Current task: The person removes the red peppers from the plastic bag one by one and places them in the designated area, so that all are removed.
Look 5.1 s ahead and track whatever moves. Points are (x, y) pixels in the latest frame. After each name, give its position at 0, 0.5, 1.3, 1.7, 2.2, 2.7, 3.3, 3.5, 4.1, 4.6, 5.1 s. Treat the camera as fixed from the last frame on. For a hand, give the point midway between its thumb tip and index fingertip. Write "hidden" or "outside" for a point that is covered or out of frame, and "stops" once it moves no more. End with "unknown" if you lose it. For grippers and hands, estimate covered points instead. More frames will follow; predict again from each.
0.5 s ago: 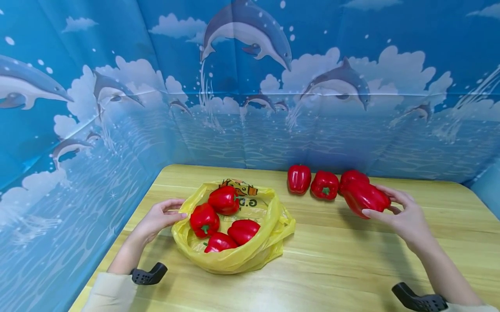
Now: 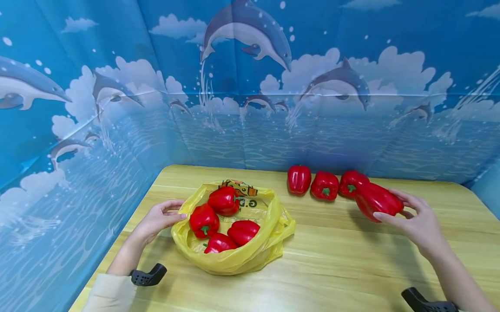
red bell pepper: (379, 202) (392, 207) (395, 207) (392, 203) (390, 199) (388, 195) (387, 189) (386, 188) (384, 184) stops
right hand: (391, 199) (403, 203) (405, 202) (404, 199) (402, 195) (399, 193) (396, 186) (397, 184) (396, 180) (379, 168) (338, 173)

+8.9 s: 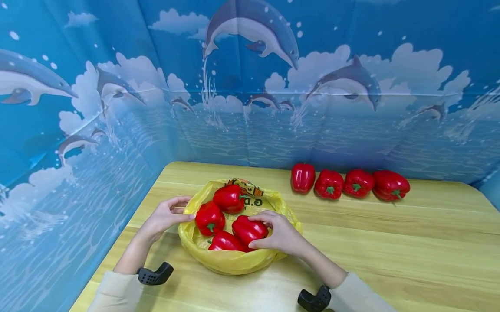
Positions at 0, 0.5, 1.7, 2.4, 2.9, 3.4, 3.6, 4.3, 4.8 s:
red bell pepper: (250, 231) (249, 223) (252, 208) (264, 202) (274, 200) (288, 198) (293, 197) (309, 200) (316, 205)
right hand: (255, 231) (255, 221) (261, 206) (272, 199) (284, 197) (298, 194) (303, 194) (318, 195) (326, 199)

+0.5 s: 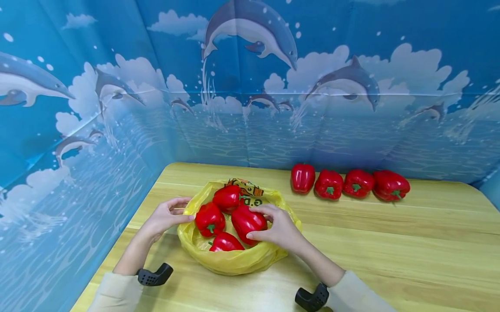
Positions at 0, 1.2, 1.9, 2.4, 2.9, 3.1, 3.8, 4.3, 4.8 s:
red bell pepper: (248, 224) (251, 209) (263, 203) (274, 201) (288, 198) (292, 198) (309, 201) (316, 205) (319, 209)
right hand: (255, 222) (260, 207) (272, 200) (284, 198) (298, 195) (303, 194) (318, 196) (325, 200) (327, 203)

